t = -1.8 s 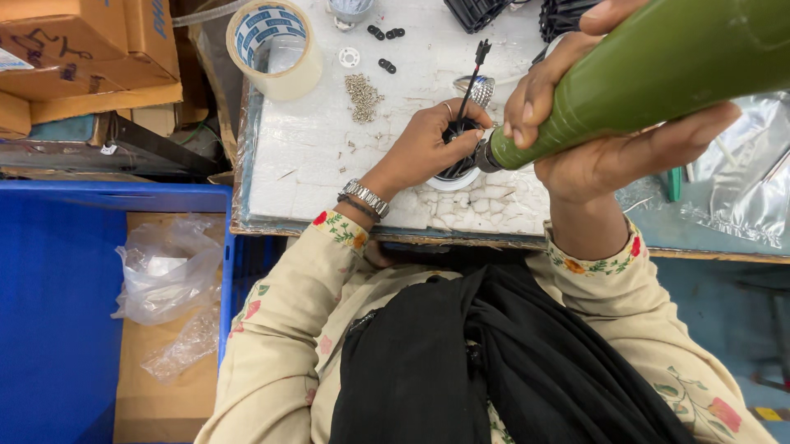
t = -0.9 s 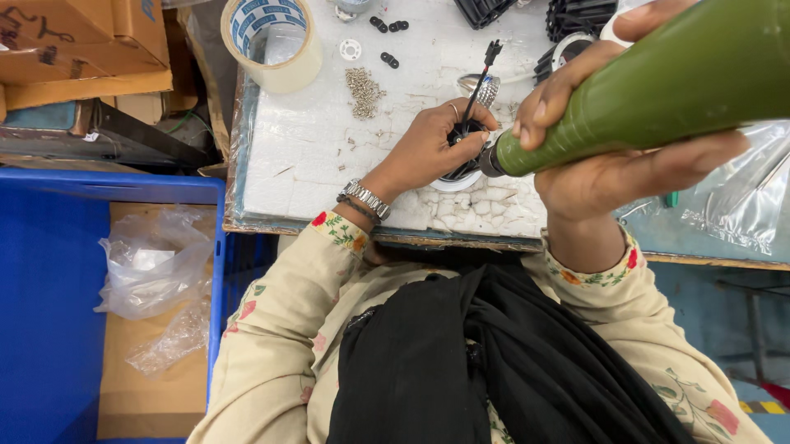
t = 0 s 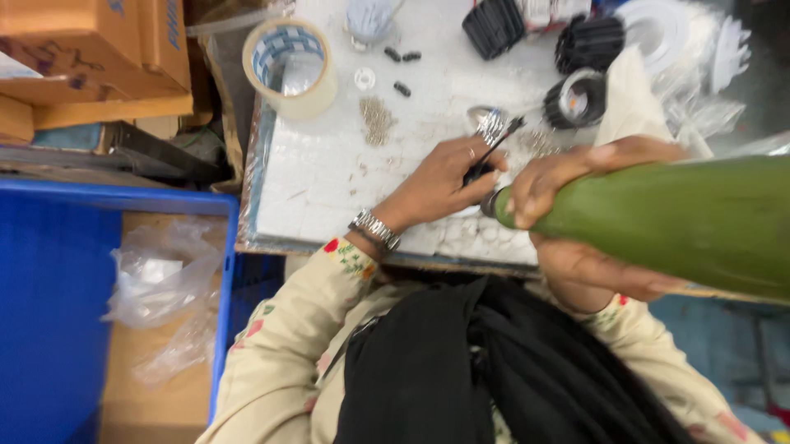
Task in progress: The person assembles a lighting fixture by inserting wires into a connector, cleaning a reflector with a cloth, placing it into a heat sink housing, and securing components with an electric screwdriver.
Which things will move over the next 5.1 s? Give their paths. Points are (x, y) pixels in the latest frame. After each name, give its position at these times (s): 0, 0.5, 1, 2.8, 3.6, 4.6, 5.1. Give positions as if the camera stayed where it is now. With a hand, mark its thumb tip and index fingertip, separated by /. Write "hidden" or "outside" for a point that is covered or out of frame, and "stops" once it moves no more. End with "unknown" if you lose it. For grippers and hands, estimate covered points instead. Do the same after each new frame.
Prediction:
green electric screwdriver: (654, 216) (733, 106) (677, 5) hidden hidden hidden hidden
assembled downlight with white trim: (479, 176) (467, 181) (459, 197) hidden outside stops
black heat sink housing with LED and wire: (494, 27) (494, 27) (494, 27) hidden (480, 36) (480, 230) (448, 217)
left hand: (489, 183)/(492, 169) (486, 205)/(475, 145) (415, 150)/(481, 156) (504, 178)/(494, 178) (455, 176)/(445, 146) (499, 261)/(468, 180) (469, 241)/(436, 184)
right hand: (687, 300)/(616, 159) outside/(765, 46) outside (430, 16)/outside (468, 81)/outside (468, 261)/(521, 185) (530, 155)/(538, 115)

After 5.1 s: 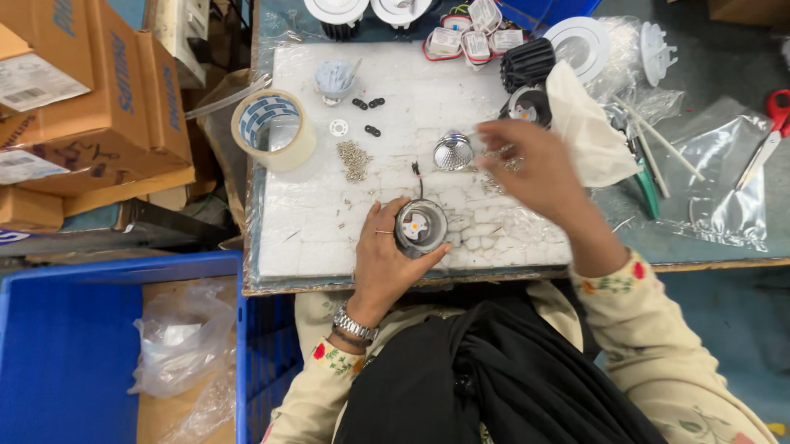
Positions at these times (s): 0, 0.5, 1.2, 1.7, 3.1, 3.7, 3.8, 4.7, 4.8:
black heat sink housing with LED and wire: (421, 227) (412, 210) (423, 217) stops
silver faceted reflector cup: (453, 152) (447, 152) (479, 238) (499, 195) (457, 181) stops
clear round lens: hidden hidden hidden (530, 211) (528, 235) (519, 238) stops
clear plastic wrapper: hidden hidden hidden (527, 210) (518, 236) (511, 238) stops
left hand: (446, 247)/(405, 200) (437, 230)/(399, 181) (499, 264)/(488, 208) (512, 221)/(503, 196) (536, 260)/(523, 209) (530, 265)/(522, 211) stops
right hand: (483, 161)/(481, 125) (438, 171)/(437, 129) (554, 199)/(553, 173) (529, 214)/(536, 180) (542, 236)/(557, 187) (535, 240)/(555, 185) stops

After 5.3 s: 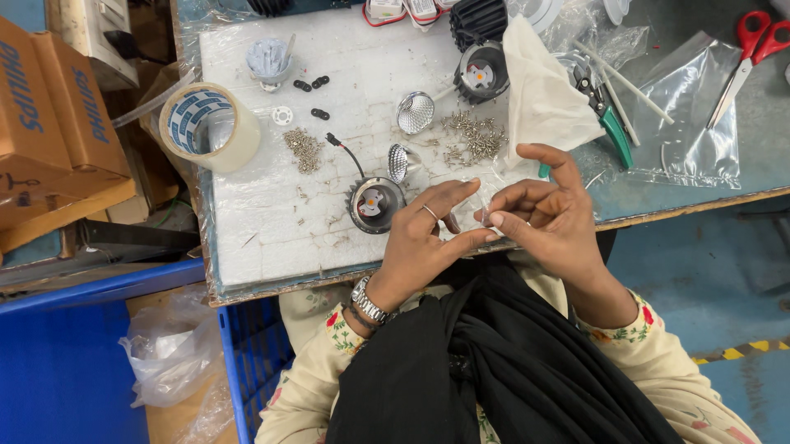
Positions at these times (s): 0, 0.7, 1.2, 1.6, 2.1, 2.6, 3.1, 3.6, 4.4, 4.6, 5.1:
clear round lens: (483, 216) (504, 206) (498, 219) (503, 173) (521, 206) (506, 212) (499, 216) (496, 212) (505, 197) (512, 201) (529, 191)
clear plastic wrapper: (475, 215) (497, 206) (492, 224) (498, 177) (506, 208) (489, 225) (482, 225) (480, 222) (471, 214) (465, 222) (441, 238)
left hand: (490, 238)/(477, 184) (487, 228)/(472, 190) (476, 220)/(484, 206) (481, 263)/(488, 228) (493, 212)/(490, 206) (469, 231)/(480, 220) (461, 228)/(472, 226) (465, 224)/(464, 225) (450, 229)/(453, 233) (439, 235)/(445, 239) (408, 239)/(413, 240)
right hand: (495, 217)/(520, 149) (505, 212)/(537, 153) (501, 207)/(534, 159) (502, 188)/(509, 168) (521, 211)/(533, 171) (504, 210)/(502, 173) (497, 216)/(505, 172) (484, 216)/(494, 167) (501, 198)/(517, 162) (511, 196)/(525, 160) (530, 188)/(544, 155)

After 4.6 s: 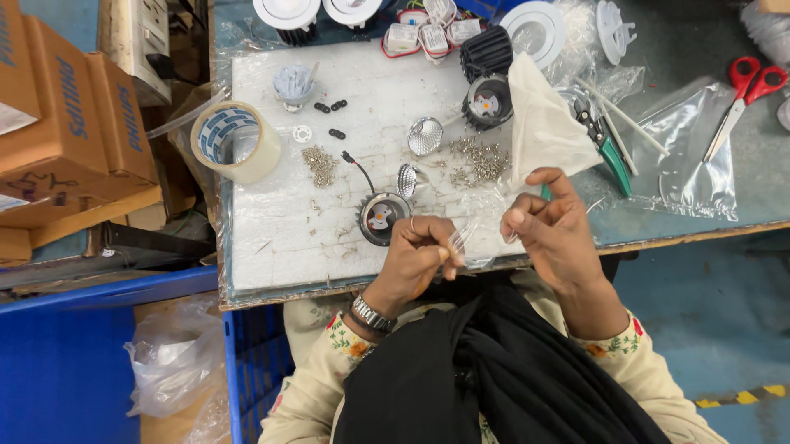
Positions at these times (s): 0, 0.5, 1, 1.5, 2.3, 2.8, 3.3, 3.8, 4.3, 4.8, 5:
silver faceted reflector cup: (410, 180) (410, 180) (410, 180) (410, 180) (410, 180) (410, 180) (410, 180) (400, 176) (455, 185) (426, 213) (422, 213)
clear round lens: (516, 220) (532, 210) (512, 209) (473, 232) (494, 187) (478, 170) (468, 169) (495, 193) (511, 209) (503, 216) (501, 217)
clear plastic wrapper: (470, 237) (447, 251) (478, 233) (446, 245) (125, 303) hidden hidden hidden hidden hidden hidden
left hand: (445, 249)/(451, 253) (415, 251)/(420, 253) (465, 240)/(471, 230) (464, 242)/(465, 234) (110, 313)/(113, 330) (223, 181)/(218, 178) (179, 242)/(177, 233) (411, 190)/(385, 154) (456, 213)/(456, 157) (439, 241)/(442, 184) (439, 237)/(434, 182)
right hand: (515, 214)/(529, 181) (533, 207)/(547, 177) (516, 205)/(531, 168) (477, 253)/(469, 207) (518, 199)/(502, 170) (500, 172)/(493, 146) (483, 179)/(469, 135) (506, 214)/(504, 169) (532, 230)/(514, 184) (531, 225)/(505, 185) (525, 232)/(506, 186)

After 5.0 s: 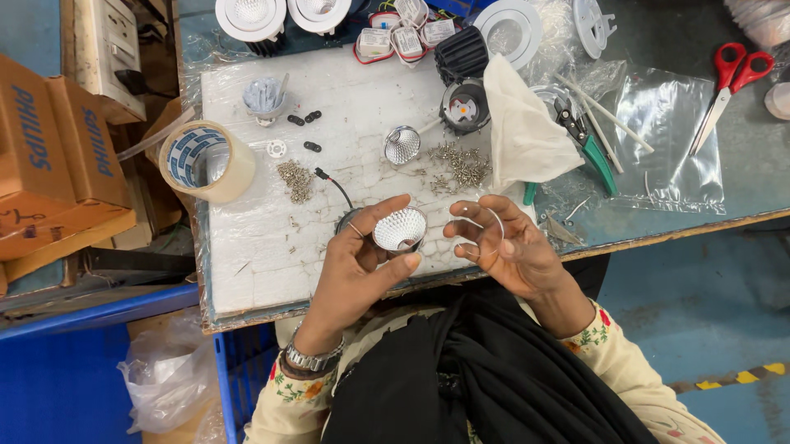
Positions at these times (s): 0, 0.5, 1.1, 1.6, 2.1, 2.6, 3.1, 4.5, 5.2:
silver faceted reflector cup: (400, 231) (407, 236) (449, 242) (455, 237) (445, 242) (451, 237) (446, 239) (427, 232) (434, 220)
clear round lens: (479, 232) (475, 233) (462, 241) (450, 239) (441, 242) hidden hidden (421, 230) (429, 220)
left hand: (415, 259)/(408, 201) (417, 263)/(405, 201) (448, 280)/(443, 211) (441, 256)/(446, 207) (434, 247)/(439, 210) (435, 261)/(451, 226) (435, 261)/(439, 230) (412, 231)/(410, 221) (428, 238)/(416, 198)
right hand: (503, 246)/(482, 200) (498, 251)/(481, 205) (468, 272)/(483, 227) (448, 273)/(460, 236) (457, 250)/(446, 202) (443, 248)/(428, 216) (439, 243)/(424, 221) (430, 233)/(418, 199) (436, 221)/(427, 184)

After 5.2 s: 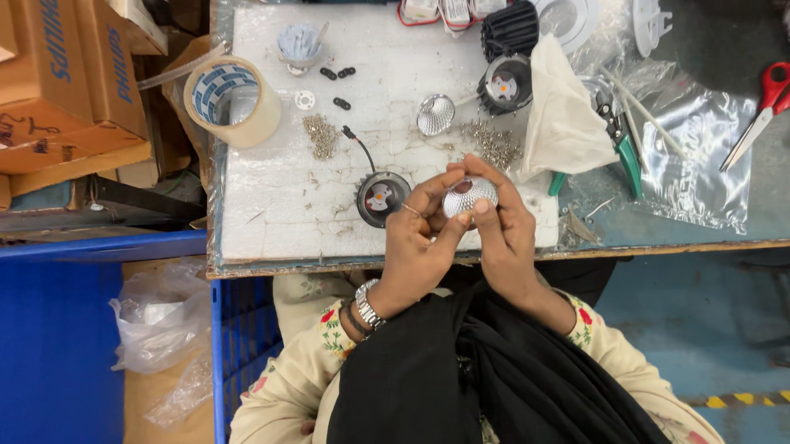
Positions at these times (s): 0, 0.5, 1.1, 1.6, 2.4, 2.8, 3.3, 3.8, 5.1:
silver faceted reflector cup: (470, 199) (469, 189) (481, 216) (481, 220) (483, 212) (482, 217) (479, 230) (472, 219) (421, 220)
clear round lens: (470, 196) (469, 187) hidden hidden hidden hidden hidden (473, 202) (417, 208)
left hand: (465, 215)/(459, 172) (455, 205)/(459, 167) (485, 243)/(478, 199) (485, 245)/(476, 207) (482, 244)/(467, 210) (487, 249)/(478, 218) (482, 256)/(468, 217) (470, 247)/(456, 202) (420, 238)/(415, 198)
right hand: (480, 197)/(474, 159) (467, 217)/(488, 157) (498, 220)/(495, 202) (494, 224)/(494, 211) (495, 225)/(504, 199) (485, 235)/(498, 210) (490, 235)/(492, 217) (490, 239)/(487, 211) (455, 268)/(444, 214)

